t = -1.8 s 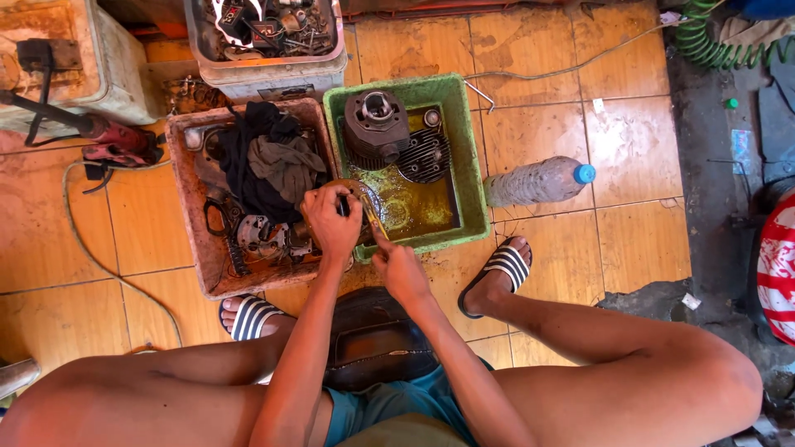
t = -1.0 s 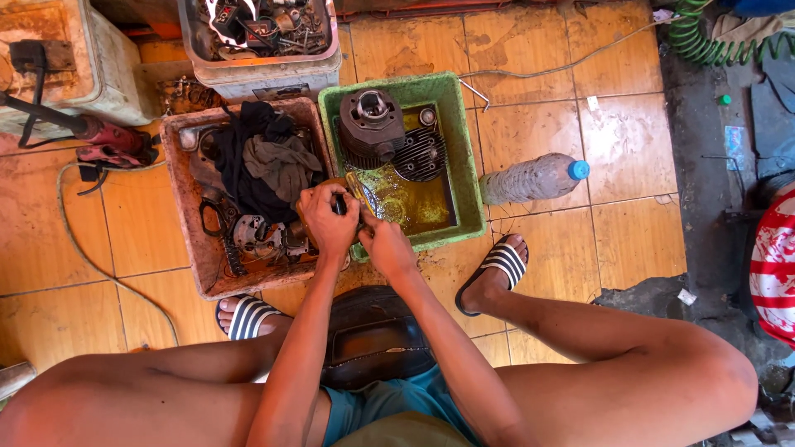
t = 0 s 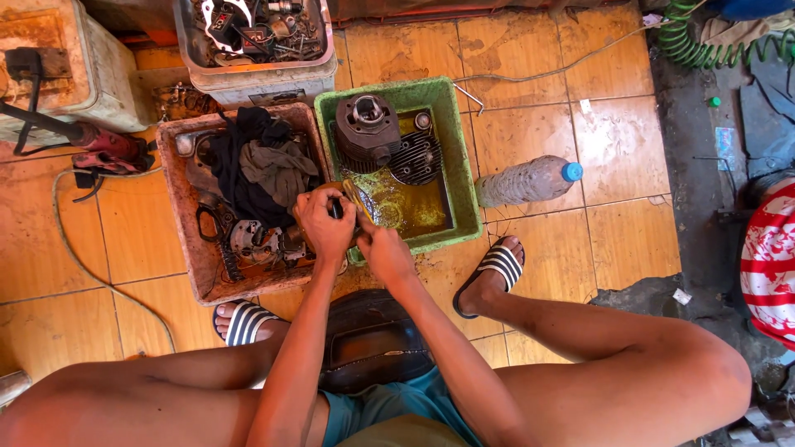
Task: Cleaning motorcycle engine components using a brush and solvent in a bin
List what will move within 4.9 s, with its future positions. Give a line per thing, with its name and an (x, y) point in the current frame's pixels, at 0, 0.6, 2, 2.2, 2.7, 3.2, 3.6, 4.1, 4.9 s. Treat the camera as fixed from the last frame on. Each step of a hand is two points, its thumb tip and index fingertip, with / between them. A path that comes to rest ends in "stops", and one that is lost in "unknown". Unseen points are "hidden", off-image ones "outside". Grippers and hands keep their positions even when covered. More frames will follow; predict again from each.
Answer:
yellow-handled brush: (360, 209) (358, 205) (363, 221) (363, 220) (365, 226) (366, 232) (361, 221) (358, 216) (354, 206)
right hand: (361, 242)/(359, 220) (353, 239)/(352, 220) (364, 258)/(361, 234) (361, 257)/(357, 237) (365, 257)/(364, 236) (368, 267)/(368, 241) (356, 260)/(354, 227) (359, 250)/(356, 222) (345, 239)/(342, 218)

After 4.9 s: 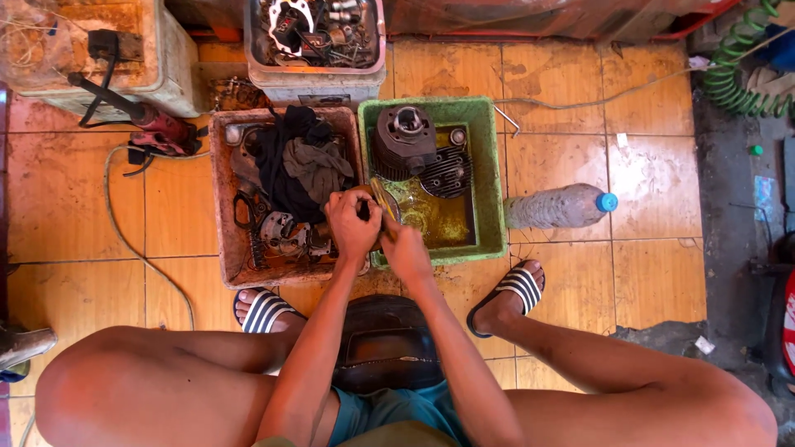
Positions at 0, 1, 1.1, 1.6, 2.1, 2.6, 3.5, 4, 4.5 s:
yellow-handled brush: (386, 209) (387, 212) (388, 214) (390, 219) (391, 228) (398, 227) (402, 227) (397, 230) (399, 236)
right hand: (374, 240)/(373, 219) (385, 240)/(388, 218) (383, 247)/(385, 227) (386, 251)/(386, 226) (386, 259)/(387, 236) (391, 255)/(392, 236) (393, 258)/(395, 236) (386, 256)/(388, 242) (387, 263)/(391, 239)

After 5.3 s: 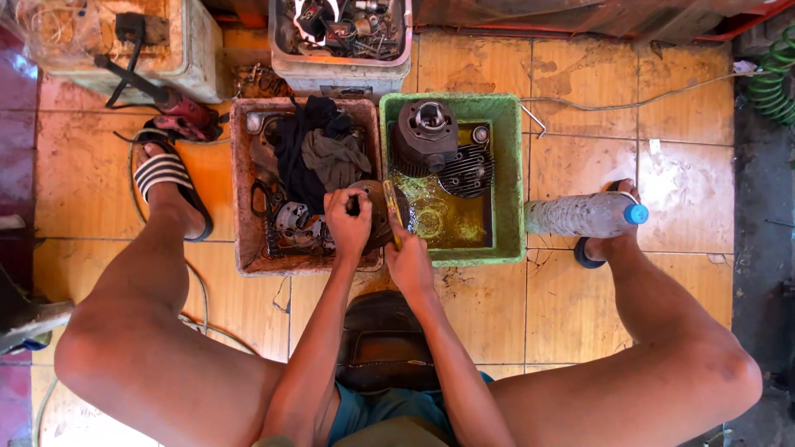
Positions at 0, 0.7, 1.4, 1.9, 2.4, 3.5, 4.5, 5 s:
yellow-handled brush: (395, 214) (405, 240) (405, 216) (405, 206) (412, 219) (412, 232) (412, 209) (408, 222)
left hand: (360, 196)/(363, 196) (388, 194)/(380, 196) (396, 197)/(385, 193) (397, 197)/(385, 194) (392, 194)/(383, 195) (393, 195)/(384, 196) (393, 216)/(379, 193) (393, 195)/(377, 187)
right hand: (388, 246)/(391, 219) (398, 269)/(398, 244) (399, 242)/(399, 212) (404, 237)/(401, 208) (409, 249)/(409, 220) (401, 258)/(403, 231) (403, 235)/(409, 211) (402, 247)/(403, 217)

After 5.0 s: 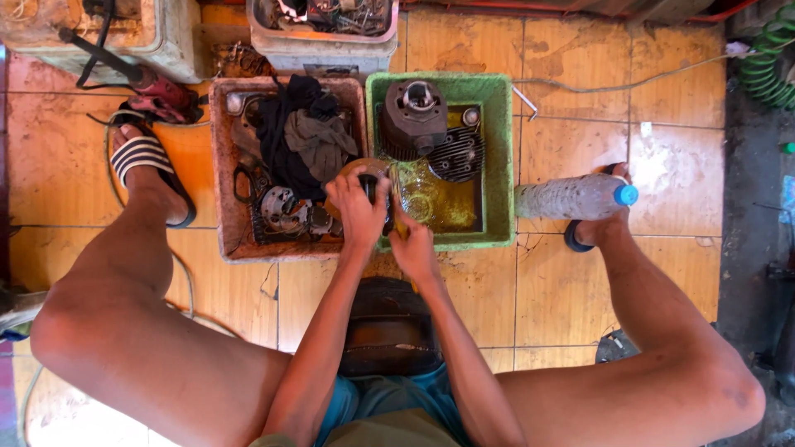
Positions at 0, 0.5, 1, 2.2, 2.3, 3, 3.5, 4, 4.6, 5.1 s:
yellow-handled brush: (396, 206) (391, 187) (396, 187) (402, 185) (402, 183) (402, 193) (398, 186) (402, 225) (394, 194) (408, 205)
left hand: (382, 178)/(365, 170) (365, 175)/(360, 169) (363, 179)/(364, 174) (367, 179)/(368, 175) (364, 176)/(364, 177) (362, 182)/(366, 172) (365, 182)/(366, 174) (360, 181)/(362, 173) (365, 179)/(366, 174) (362, 186)/(365, 173)
right hand: (391, 232)/(392, 200) (386, 221)/(386, 196) (389, 219)/(392, 193) (394, 216)/(396, 185) (393, 215)/(396, 186) (396, 224)/(391, 201) (400, 215)/(395, 186) (395, 256)/(396, 227) (389, 227)/(388, 194) (409, 224)/(415, 199)

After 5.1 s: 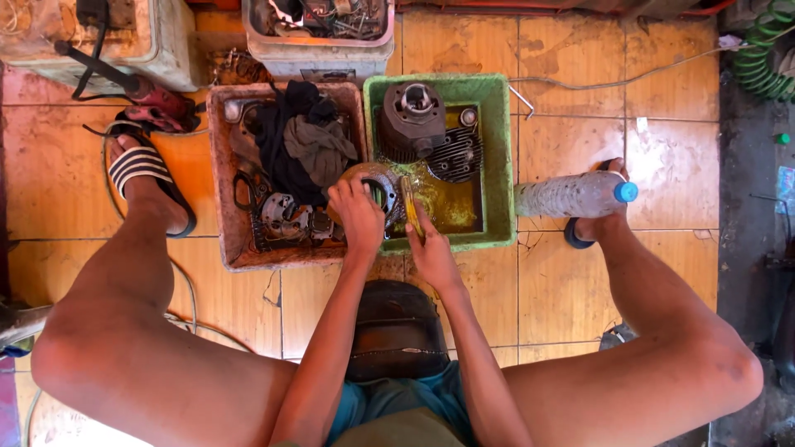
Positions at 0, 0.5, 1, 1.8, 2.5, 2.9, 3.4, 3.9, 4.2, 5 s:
yellow-handled brush: (411, 209) (405, 191) (402, 181) (406, 193) (406, 206) (404, 193) (404, 197) (405, 201) (403, 181) (407, 207)
right hand: (412, 228)/(417, 202) (400, 217)/(406, 209) (401, 211)/(414, 193) (403, 227)/(414, 204) (409, 248)/(414, 219) (405, 229)/(413, 205) (403, 234)/(412, 211) (405, 243)/(413, 213) (402, 209)/(415, 192) (407, 243)/(414, 223)

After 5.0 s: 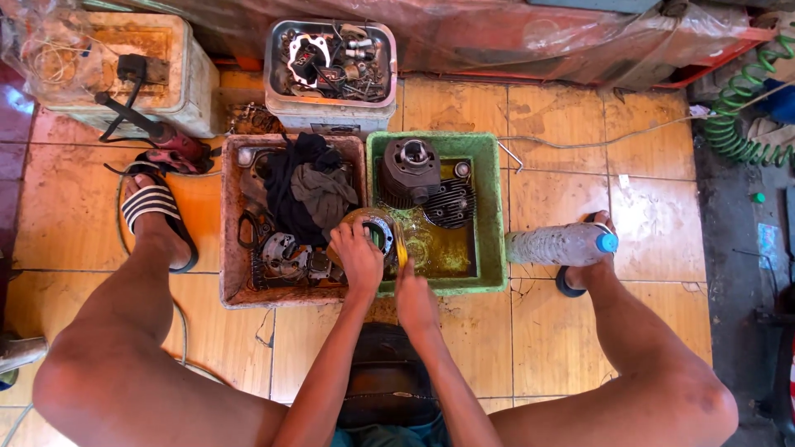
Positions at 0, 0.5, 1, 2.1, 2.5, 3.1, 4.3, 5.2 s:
right hand: (400, 284)/(408, 264) (399, 284)/(406, 257) (396, 266)/(404, 244) (394, 282)/(404, 263) (388, 269)/(401, 257) (384, 279)/(397, 262) (384, 279)/(389, 278) (399, 288)/(409, 275)

